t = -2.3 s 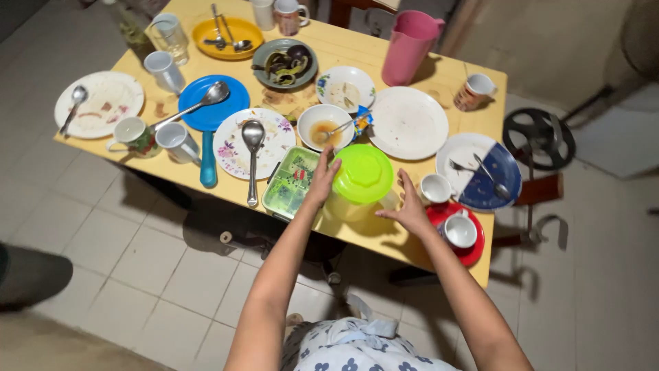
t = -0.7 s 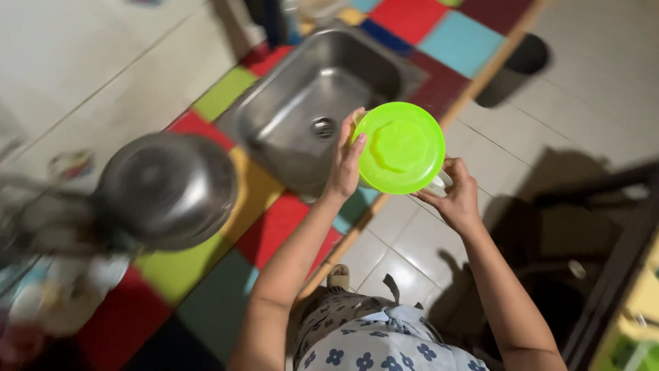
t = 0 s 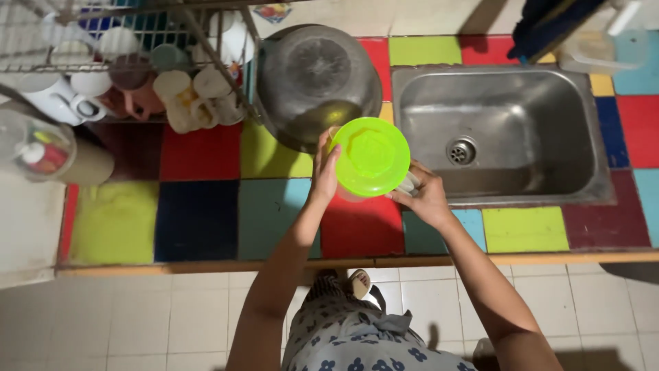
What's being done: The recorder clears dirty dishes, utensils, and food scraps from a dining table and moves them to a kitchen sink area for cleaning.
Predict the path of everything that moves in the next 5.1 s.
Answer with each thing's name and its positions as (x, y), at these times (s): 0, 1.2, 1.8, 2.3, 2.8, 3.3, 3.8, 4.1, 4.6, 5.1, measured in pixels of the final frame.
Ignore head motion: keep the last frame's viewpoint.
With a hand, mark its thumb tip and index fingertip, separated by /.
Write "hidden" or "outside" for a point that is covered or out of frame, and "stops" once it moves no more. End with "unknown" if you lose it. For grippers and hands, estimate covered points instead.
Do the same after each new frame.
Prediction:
clear pitcher with lime green lid: (368, 160) (286, 178) stops
large steel basin: (317, 87) (328, 79) (416, 51) (477, 127) (470, 129) (446, 137) (448, 148) stops
left hand: (339, 145)/(334, 128) (300, 98)/(278, 80) (346, 67)/(343, 50) (460, 80)/(459, 56) (410, 126)/(403, 118) (401, 143)/(391, 133) (428, 137)/(409, 113) (535, 178)/(540, 140) outside outside
right hand: (387, 194)/(392, 172) (383, 94)/(379, 100) (483, 31)/(470, 36) (469, 160)/(483, 131) (466, 182)/(462, 172) (459, 182)/(449, 174) (477, 182)/(477, 163) (584, 252)/(609, 236) outside outside

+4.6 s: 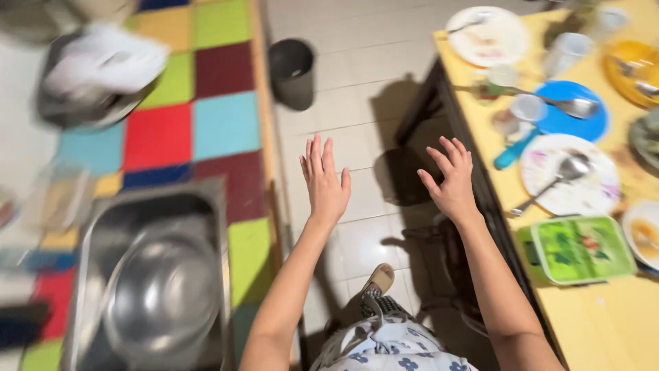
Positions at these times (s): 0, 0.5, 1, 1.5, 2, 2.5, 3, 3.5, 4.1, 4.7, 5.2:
green patterned mug: (498, 82) (498, 82) (530, 127) (497, 134) (374, 126) (159, 240) (146, 265) (115, 268) (94, 297) (127, 350) (153, 342)
white mug: (522, 113) (522, 113) (556, 163) (536, 156) (419, 128) (208, 193) (155, 216) (155, 215) (163, 197) (131, 297) (159, 306)
left hand: (346, 169)/(328, 139) (485, 146)/(489, 112) (519, 142)/(526, 111) (497, 149)/(492, 139) (381, 143)/(368, 138) (170, 257)/(151, 257) (144, 281)/(105, 277) (120, 267)/(113, 248) (91, 273)/(74, 268) (110, 349)/(102, 365) (130, 357)/(127, 364)
right hand: (420, 174)/(428, 150) (535, 173)/(578, 154) (531, 169)/(585, 156) (520, 161)/(534, 161) (412, 141)/(425, 135) (206, 219)/(209, 198) (149, 241)/(123, 201) (148, 232)/(114, 203) (137, 223)/(117, 221) (111, 324)/(110, 306) (144, 328)/(138, 323)

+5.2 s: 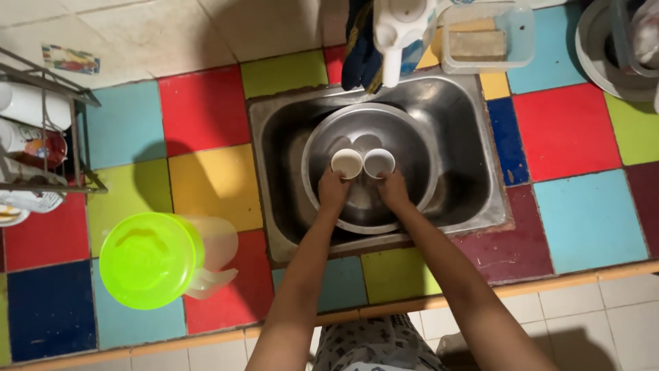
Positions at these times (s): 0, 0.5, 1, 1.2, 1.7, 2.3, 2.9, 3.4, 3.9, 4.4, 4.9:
green patterned mug: (346, 164) (322, 172) stops
white mug: (378, 164) (355, 178) stops
left hand: (350, 178)/(344, 175) (478, 230)/(478, 171) outside outside outside outside outside outside outside outside outside
right hand: (371, 180)/(377, 174) (483, 233)/(521, 205) outside outside outside outside outside outside outside outside outside

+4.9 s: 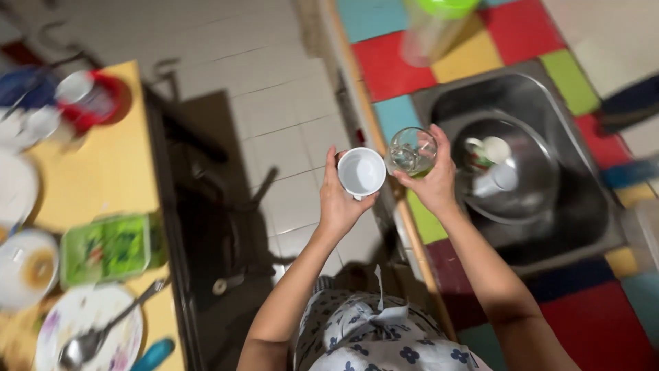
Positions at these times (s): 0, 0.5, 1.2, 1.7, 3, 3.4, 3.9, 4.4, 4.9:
white mug: (361, 172) (467, 146) (486, 163) (532, 161) (497, 171) (490, 179) stops
clear drinking glass: (412, 153) (535, 124) (581, 102) (648, 126) (595, 142) hidden hidden hidden hidden
green lunch box: (109, 250) (109, 250) (109, 250) (109, 250) (109, 250) (109, 250) (109, 250) (109, 250) (137, 261)
left hand: (376, 192)/(331, 147) (484, 144)/(464, 107) (497, 125)/(498, 136) (558, 158)/(568, 120) (527, 172)/(540, 137) (536, 141)/(543, 100) (366, 141)/(342, 109) (195, 247)/(147, 242) (148, 280)/(109, 295)
right hand: (395, 174)/(433, 127) (501, 147)/(542, 118) (537, 118)/(539, 93) (605, 146)/outside (556, 157)/(608, 141) (544, 137)/(579, 107) (378, 151)/(381, 114) (212, 237)/(188, 209) (154, 243)/(135, 220)

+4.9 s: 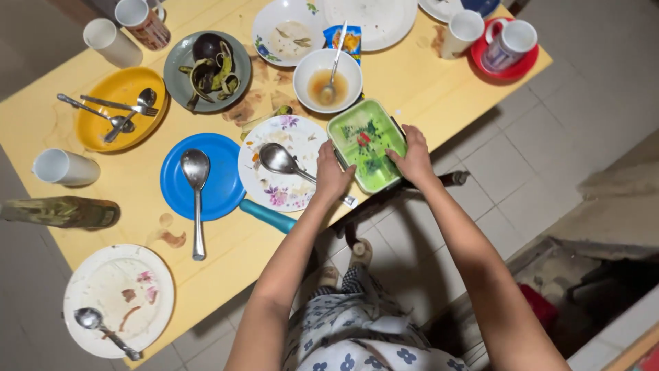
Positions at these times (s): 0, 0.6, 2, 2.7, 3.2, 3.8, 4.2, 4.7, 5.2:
green lunch box: (368, 145) (409, 162) outside outside outside stops
red plastic bowl: (502, 54) (502, 54) (502, 54) (502, 54) (502, 54) (502, 54) (502, 54) (449, 53) (414, 70)
mug with purple print: (509, 45) (509, 45) (509, 45) (509, 45) (509, 45) (509, 45) (460, 47) (454, 43) (427, 59)
left hand: (355, 166)/(331, 137) (394, 170)/(372, 139) outside outside (643, 243)/outside (454, 114)/(458, 78) (432, 84)/(417, 59) (420, 79)/(413, 69) (383, 109)/(372, 98)
right hand: (388, 151)/(405, 122) (428, 157)/(440, 153) outside outside (656, 268)/outside (485, 116)/(513, 90) (443, 76)/(475, 27) (444, 65)/(451, 19) (430, 84)/(411, 38)

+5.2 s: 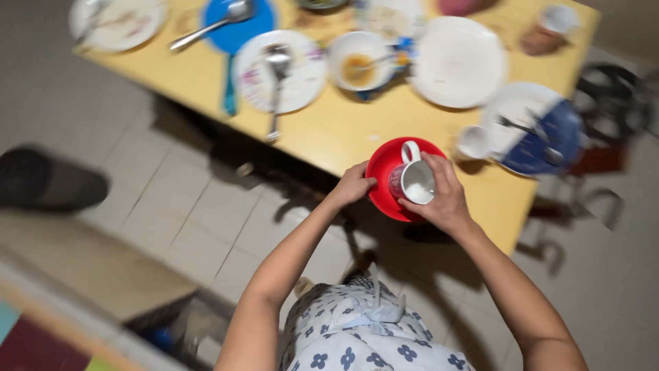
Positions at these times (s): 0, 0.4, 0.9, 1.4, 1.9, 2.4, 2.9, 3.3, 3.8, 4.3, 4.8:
red plastic bowl: (406, 178) (219, 193) (53, 296) outside outside outside outside outside outside outside outside
mug with purple print: (413, 180) (224, 193) (30, 297) outside outside outside outside outside outside stops
left hand: (374, 180)/(380, 165) (215, 204)/(212, 188) (88, 306)/(80, 296) outside outside outside outside outside outside outside outside
right hand: (403, 201)/(423, 152) (232, 216)/(206, 165) (83, 296)/outside outside outside outside outside outside outside outside outside

